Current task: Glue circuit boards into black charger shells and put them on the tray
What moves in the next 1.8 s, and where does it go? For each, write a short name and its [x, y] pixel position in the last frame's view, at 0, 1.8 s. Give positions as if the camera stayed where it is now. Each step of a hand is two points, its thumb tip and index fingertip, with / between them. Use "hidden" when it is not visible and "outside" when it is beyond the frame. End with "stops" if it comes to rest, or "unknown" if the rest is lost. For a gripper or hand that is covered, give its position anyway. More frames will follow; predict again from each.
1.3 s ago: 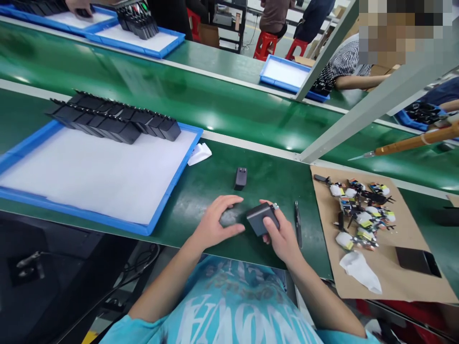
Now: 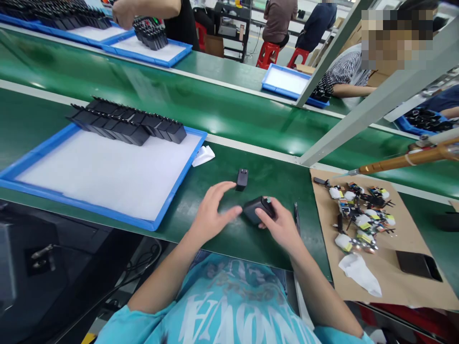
black charger shell: [258, 210] [157, 152]
left hand: [242, 210]/[238, 185] [211, 182]/[214, 184]
right hand: [258, 207]/[258, 202] [155, 159]/[153, 127]

